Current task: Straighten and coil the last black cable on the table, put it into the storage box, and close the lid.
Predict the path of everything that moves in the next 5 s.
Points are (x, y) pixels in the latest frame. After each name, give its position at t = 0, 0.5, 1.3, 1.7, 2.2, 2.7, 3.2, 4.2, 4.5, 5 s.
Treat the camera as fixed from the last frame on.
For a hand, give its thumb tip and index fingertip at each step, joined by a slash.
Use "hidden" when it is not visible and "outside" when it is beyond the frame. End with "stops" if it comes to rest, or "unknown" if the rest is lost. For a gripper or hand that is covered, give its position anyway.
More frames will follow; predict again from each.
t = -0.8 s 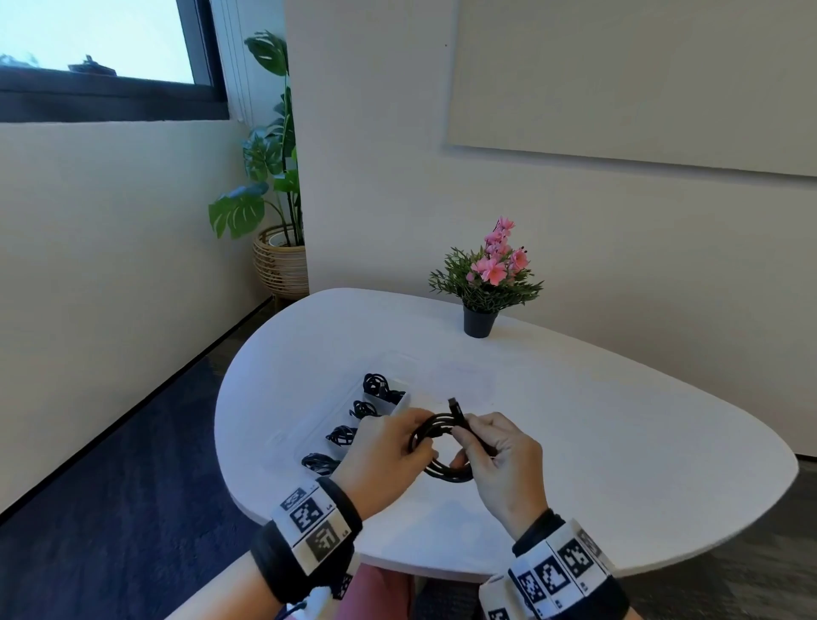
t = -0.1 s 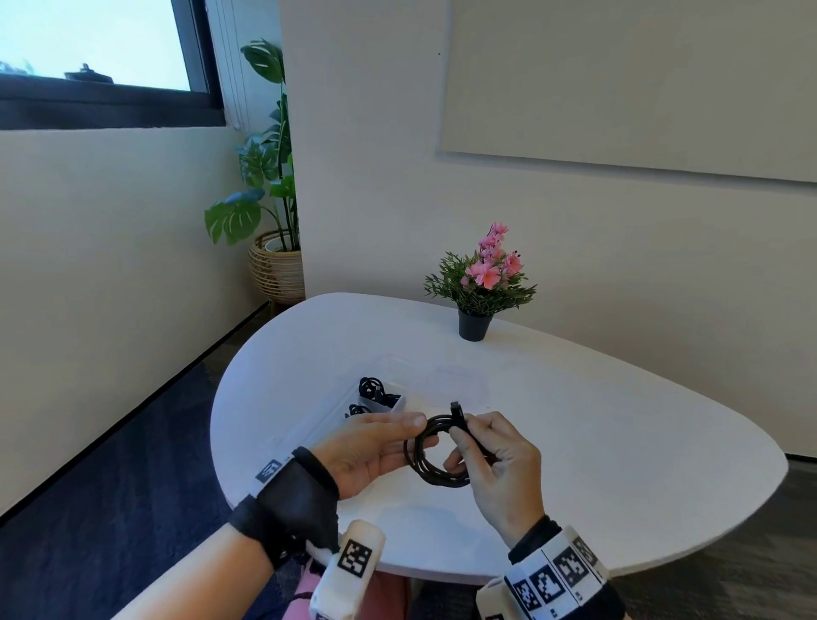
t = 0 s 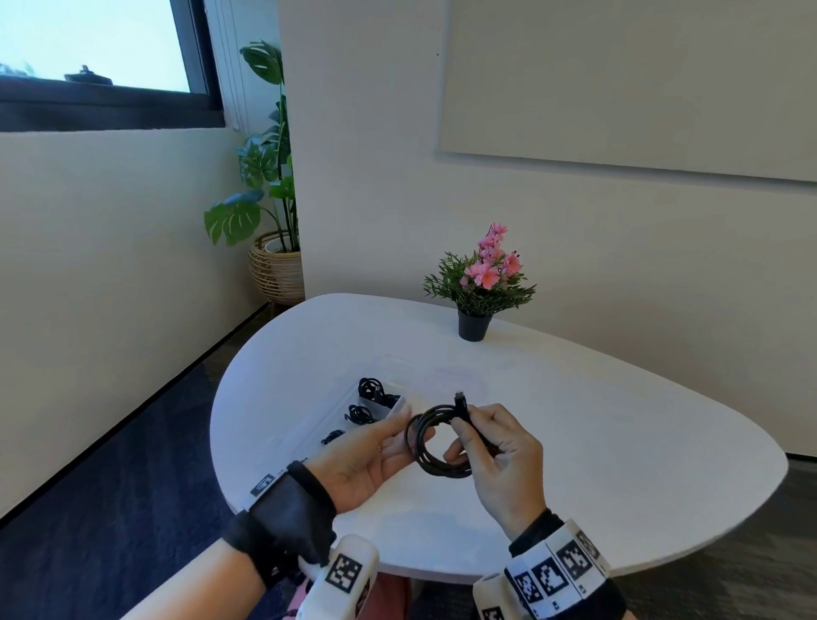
coiled black cable: (444, 440) (443, 413) (441, 417) (433, 440) (418, 433) (413, 392) (380, 353) (378, 354) (394, 343) (397, 366)
left hand: (414, 414)/(427, 408) (417, 402)/(428, 387) (433, 403)/(421, 378) (421, 426)/(432, 411) (411, 420)/(420, 405) (374, 406)/(380, 391) (260, 435)/(266, 424) (374, 351)/(371, 330) (390, 340)/(395, 328) (387, 373)/(395, 364)
right hand: (459, 421)/(450, 418) (455, 400)/(449, 396) (460, 399)/(451, 404) (457, 407)/(459, 405) (438, 412)/(444, 376) (424, 376)/(422, 386) (395, 340)/(392, 340) (387, 347)/(378, 337) (403, 342)/(403, 323) (400, 374)/(396, 364)

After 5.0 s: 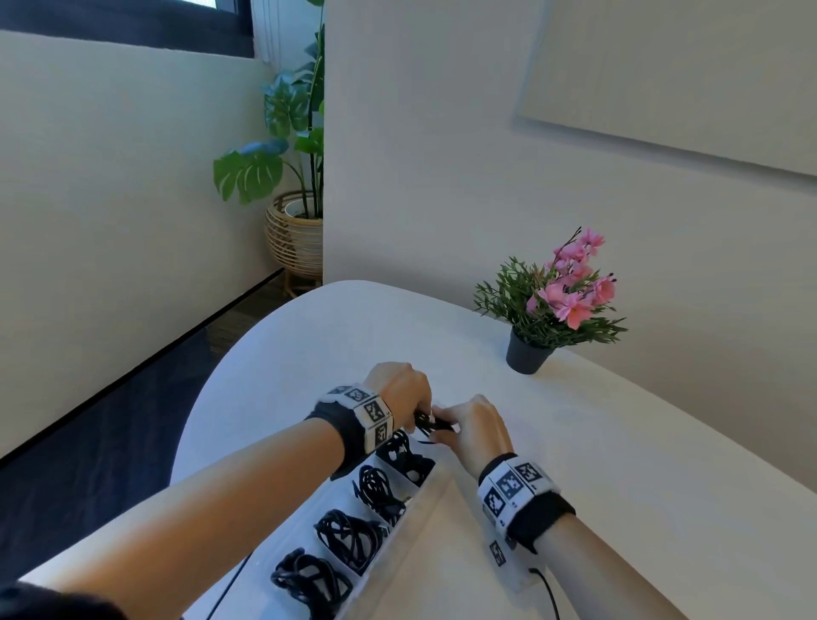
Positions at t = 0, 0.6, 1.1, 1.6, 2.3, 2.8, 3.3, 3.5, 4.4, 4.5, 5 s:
coiled black cable: (431, 424) (430, 435) (429, 437) (429, 453) (433, 461) stops
clear plastic storage box with lid: (361, 518) (361, 518) (361, 518) (361, 518) (361, 518) (365, 528) (374, 527) (363, 509) (378, 490) stops
left hand: (415, 424)/(427, 409) (410, 423)/(414, 427) (397, 417)/(414, 435) (266, 445)/(224, 474) (259, 551)/(228, 533) (294, 510)/(282, 462) (353, 618)/(373, 532) (329, 563)/(353, 518) (342, 540)/(334, 510) (338, 531)/(336, 504) (323, 527)/(329, 504)
right hand: (432, 425)/(428, 408) (432, 431)/(438, 444) (437, 435)/(436, 433) (451, 440)/(448, 443) (457, 482)/(454, 435) (472, 479)/(451, 439) (442, 475)/(429, 442) (432, 478)/(429, 440) (438, 473)/(429, 451) (439, 465)/(430, 446) (442, 452)/(452, 460)

